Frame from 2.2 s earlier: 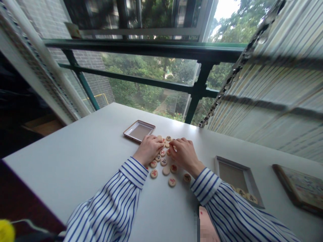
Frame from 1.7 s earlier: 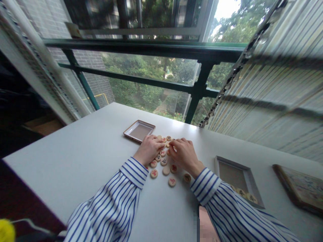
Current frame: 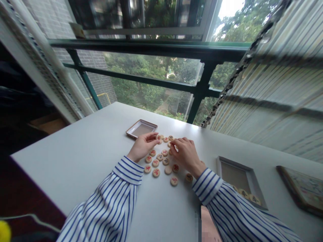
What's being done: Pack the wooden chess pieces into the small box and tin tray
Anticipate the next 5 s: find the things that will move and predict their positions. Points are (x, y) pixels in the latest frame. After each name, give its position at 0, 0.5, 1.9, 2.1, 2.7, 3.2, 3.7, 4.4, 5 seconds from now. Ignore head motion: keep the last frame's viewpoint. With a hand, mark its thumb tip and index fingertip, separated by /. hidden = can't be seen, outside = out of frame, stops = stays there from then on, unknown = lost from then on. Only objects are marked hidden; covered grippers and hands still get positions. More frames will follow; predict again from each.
round wooden chess piece with red character: (158, 137) (159, 145) hidden hidden hidden hidden (150, 146) stops
round wooden chess piece with red character: hidden hidden hidden hidden (157, 134) (155, 134) (139, 140) (138, 148) hidden
left hand: (162, 141)/(160, 134) (160, 147)/(161, 143) (149, 139)/(152, 135) (149, 139)/(152, 135) (156, 139)/(156, 132) (155, 138)/(156, 133) (142, 142)/(142, 141) (141, 150)/(140, 149) (141, 140)/(142, 137)
right hand: (172, 145)/(171, 146) (172, 145)/(171, 146) (161, 142)/(160, 144) (160, 143)/(160, 145) (158, 134)/(157, 133) (157, 133)/(154, 134) (165, 129)/(163, 131) (171, 133)/(169, 132) (161, 136)/(162, 135)

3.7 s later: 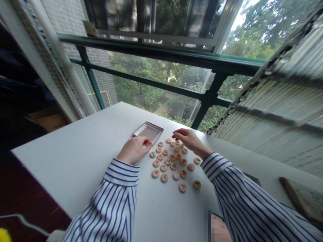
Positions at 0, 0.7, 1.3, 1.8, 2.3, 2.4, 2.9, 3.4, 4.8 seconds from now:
round wooden chess piece with red character: (147, 143) (145, 151) hidden hidden hidden hidden hidden hidden hidden
round wooden chess piece with black character: (169, 141) (169, 141) (169, 141) (167, 137) (166, 137) (164, 139) (163, 140) (170, 140) (169, 148)
left hand: (151, 145)/(150, 144) (148, 154)/(146, 152) (149, 143)/(150, 140) (155, 144)/(157, 139) (161, 144)/(161, 137) (163, 144)/(162, 137) (164, 144)/(165, 139) (162, 144)/(164, 138) (165, 151)/(166, 148)
right hand: (175, 134)/(172, 136) (179, 138)/(176, 136) (169, 141)/(169, 140) (167, 137)/(166, 138) (167, 136)/(164, 138) (166, 137)/(163, 139) (165, 140)/(163, 140) (172, 141)/(166, 139) (172, 149)/(172, 147)

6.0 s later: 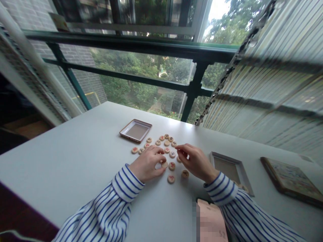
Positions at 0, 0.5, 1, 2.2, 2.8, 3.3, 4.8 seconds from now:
round wooden chess piece with black character: (165, 165) (164, 150) (163, 153) (194, 156) (218, 175) (223, 182) (225, 184)
left hand: (165, 166)/(166, 163) (164, 152)/(167, 149) (162, 151)/(164, 149) (197, 160)/(193, 152) (221, 179)/(216, 171) (227, 189)/(221, 175) (227, 188)/(224, 181)
right hand: (180, 153)/(175, 150) (180, 155)/(175, 151) (179, 156)/(174, 153) (230, 161)/(221, 155) (235, 186)/(228, 180) (232, 190)/(227, 183) (231, 188)/(224, 182)

